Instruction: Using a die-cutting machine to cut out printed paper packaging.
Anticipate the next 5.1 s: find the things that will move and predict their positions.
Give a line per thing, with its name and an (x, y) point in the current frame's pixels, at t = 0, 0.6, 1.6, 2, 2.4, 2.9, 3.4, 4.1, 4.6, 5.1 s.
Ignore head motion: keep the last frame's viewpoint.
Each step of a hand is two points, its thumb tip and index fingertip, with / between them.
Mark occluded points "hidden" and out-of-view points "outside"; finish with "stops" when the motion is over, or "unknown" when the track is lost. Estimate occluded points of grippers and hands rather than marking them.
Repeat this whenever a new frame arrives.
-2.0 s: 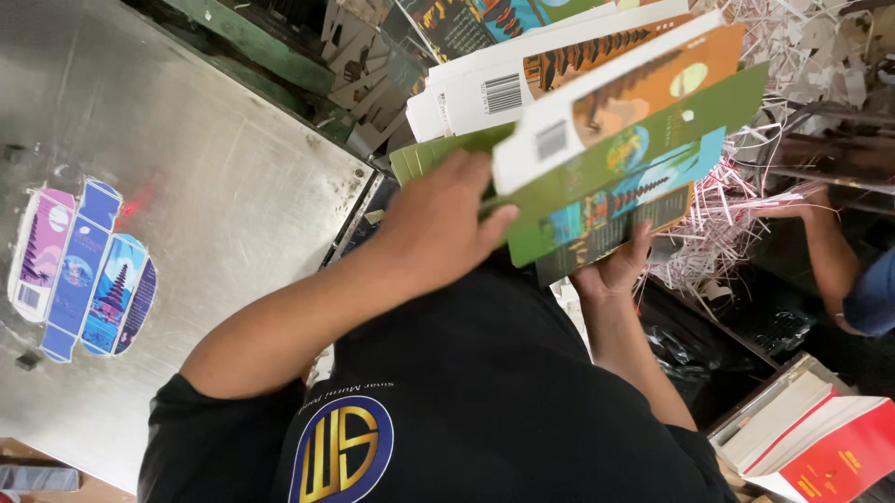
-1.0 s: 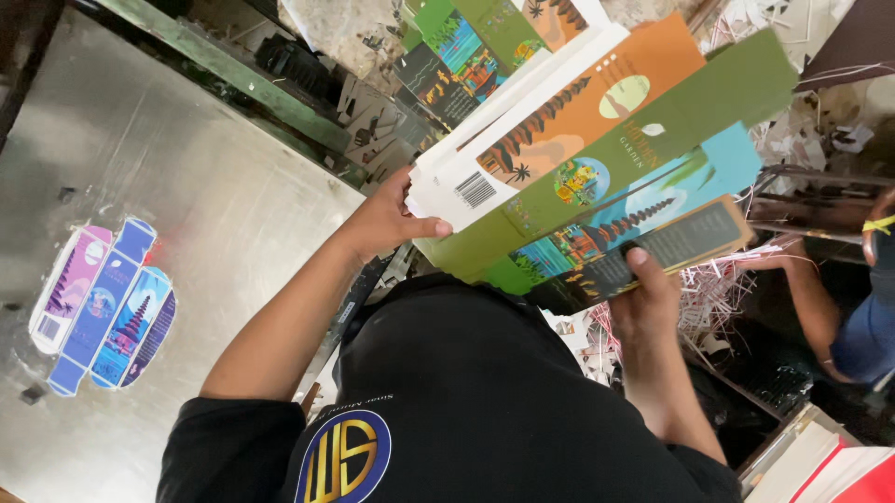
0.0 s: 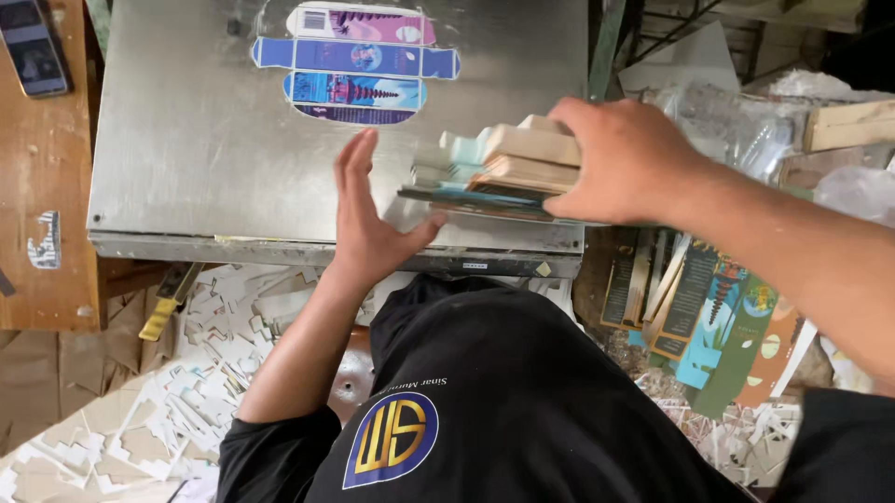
stack of green, orange and blue printed carton blanks: (510, 170) (569, 173) (554, 154) (553, 158) (548, 155) (535, 173) (538, 172) (534, 173) (529, 176) (529, 168)
left hand: (441, 223)/(377, 142) (489, 221)/(481, 135) (488, 205)/(452, 107) (479, 209)/(435, 108) (458, 212)/(432, 121) (457, 226)/(424, 146) (459, 229)/(430, 158) (465, 229)/(429, 159) (458, 229)/(432, 157) (466, 228)/(430, 156)
right hand: (560, 216)/(563, 147) (655, 219)/(657, 112) (603, 200)/(654, 126) (614, 212)/(667, 129) (609, 211)/(659, 132) (589, 229)/(645, 162) (642, 229)/(669, 138) (559, 205)/(586, 156) (552, 168)/(573, 142) (571, 259)/(631, 135)

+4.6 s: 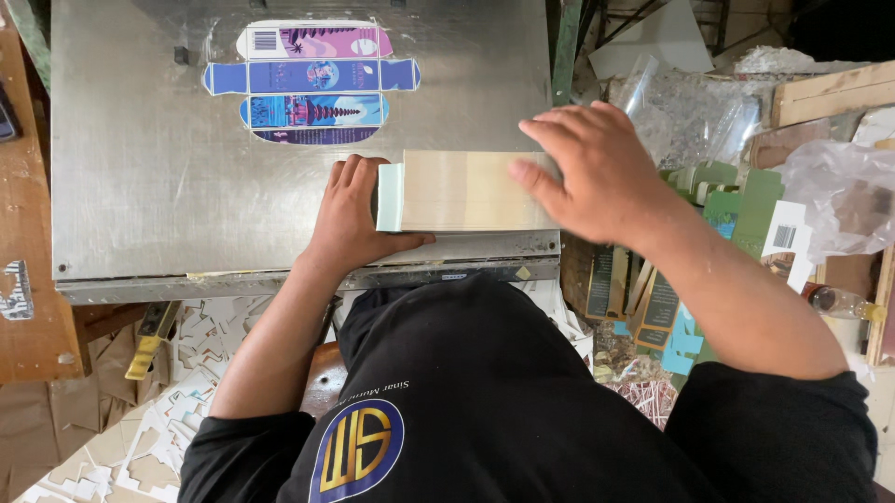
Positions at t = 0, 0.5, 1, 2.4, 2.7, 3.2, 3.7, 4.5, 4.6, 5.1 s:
stack of green, orange and blue printed carton blanks: (489, 191) (494, 176) (500, 175) (478, 170) (482, 172) (489, 163) (483, 169) (468, 168) (471, 167) (481, 163)
right hand: (508, 187)/(530, 154) (534, 278)/(584, 149) (495, 293)/(522, 161) (505, 245)/(555, 112) (502, 253)/(518, 122) (563, 124)/(594, 74) (500, 276)/(543, 155) (441, 310)/(494, 173) (463, 299)/(513, 166) (473, 291)/(536, 164)

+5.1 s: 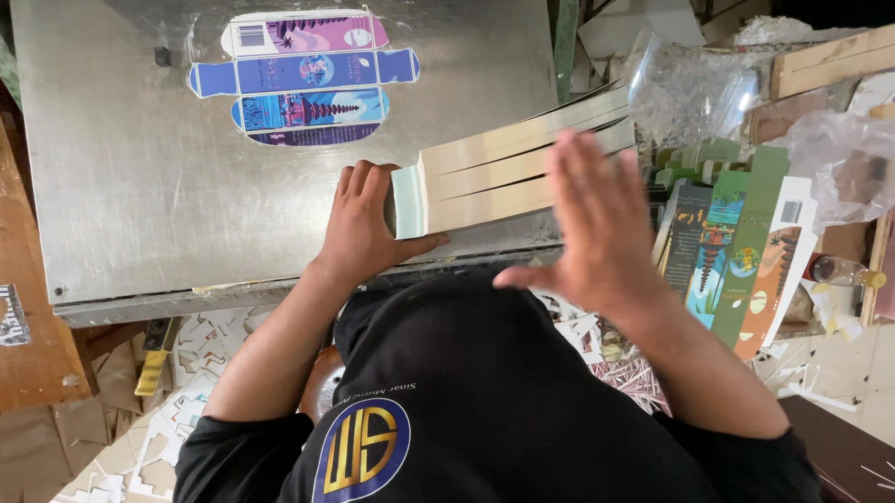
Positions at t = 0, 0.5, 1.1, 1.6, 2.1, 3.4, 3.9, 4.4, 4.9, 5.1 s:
stack of green, orange and blue printed carton blanks: (515, 168) (515, 165) (510, 183) (171, 214) outside outside outside hidden hidden hidden
stack of green, orange and blue printed carton blanks: (737, 254) (737, 254) (737, 254) (737, 254) (737, 254) (737, 254) (737, 254) (737, 254) (732, 272) (729, 273)
left hand: (444, 248)/(397, 181) (443, 251)/(401, 183) (424, 252)/(373, 180) (204, 277)/(144, 221) outside outside (269, 168)/(233, 128) (673, 274)/(642, 222) (705, 293)/(649, 263) (693, 281)/(654, 259)
right hand: (501, 293)/(562, 160) (588, 215)/(613, 113) (590, 208)/(637, 145) (428, 167)/(431, 115) outside (160, 207)/(166, 158) (416, 246)/(430, 202) (720, 373)/(771, 398) (704, 341)/(712, 351) (692, 348)/(700, 362)

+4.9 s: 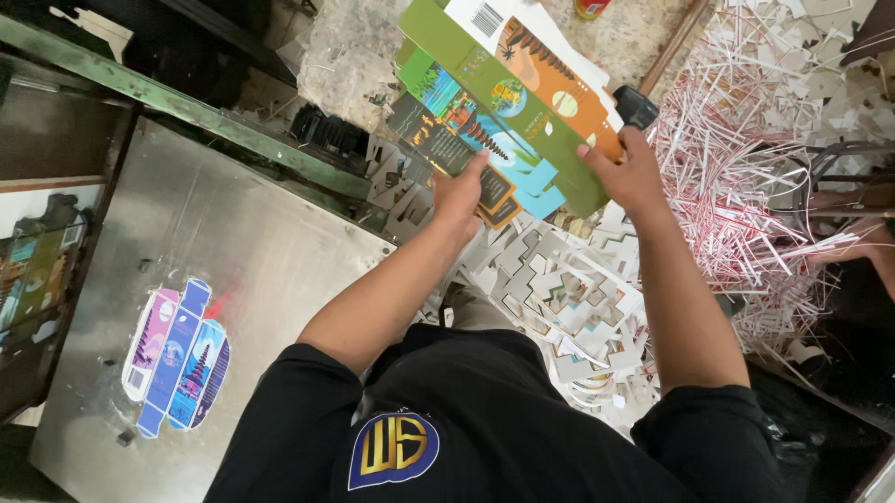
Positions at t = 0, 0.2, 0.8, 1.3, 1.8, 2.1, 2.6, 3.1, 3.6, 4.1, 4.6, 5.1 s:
stack of green, orange and blue printed carton blanks: (506, 109) (504, 113) (495, 121) (492, 126) (417, 163) (250, 257) (246, 313) (240, 333) (250, 320) (263, 316) (275, 312) (278, 318)
left hand: (496, 160)/(459, 179) (480, 162)/(457, 172) (469, 158)/(445, 164) (466, 164)/(444, 172) (379, 220)/(359, 187) (229, 339)/(172, 297) (278, 387)/(194, 326) (236, 436)/(111, 420) (262, 400)/(181, 389) (268, 412)/(159, 404) (270, 404)/(186, 404) (278, 400)/(197, 400)
right hand: (580, 160)/(607, 151) (574, 181)/(608, 170) (571, 187)/(585, 188) (570, 188)/(579, 192) (509, 253)/(495, 236) (427, 261)/(428, 210) (328, 281)/(265, 210) (345, 285)/(269, 221) (336, 293)/(266, 222) (356, 267)/(302, 191) (366, 259)/(318, 189) (354, 276)/(308, 210)

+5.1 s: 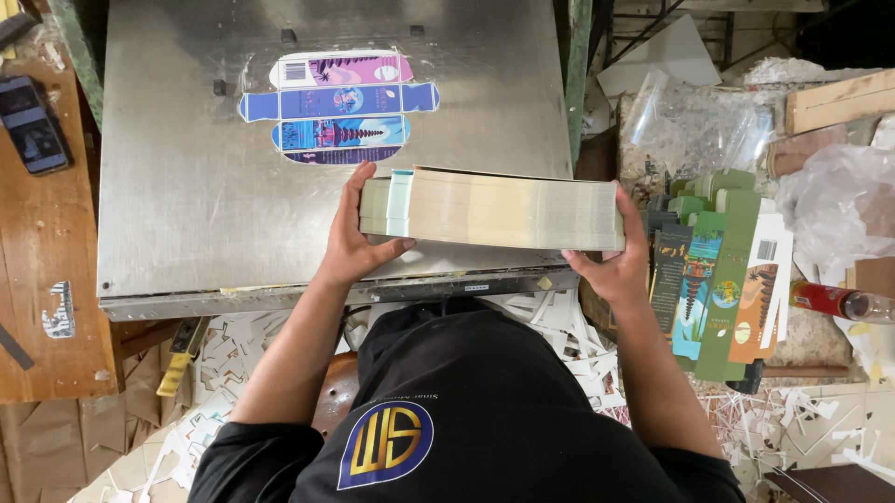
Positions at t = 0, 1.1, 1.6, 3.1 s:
stack of green, orange and blue printed carton blanks: (496, 211) (497, 193) (450, 203) outside
left hand: (415, 250)/(370, 172) (412, 246)/(373, 189) (351, 263)/(303, 225) outside
right hand: (567, 257)/(625, 196) (571, 245)/(625, 194) (530, 246)/(567, 196) outside

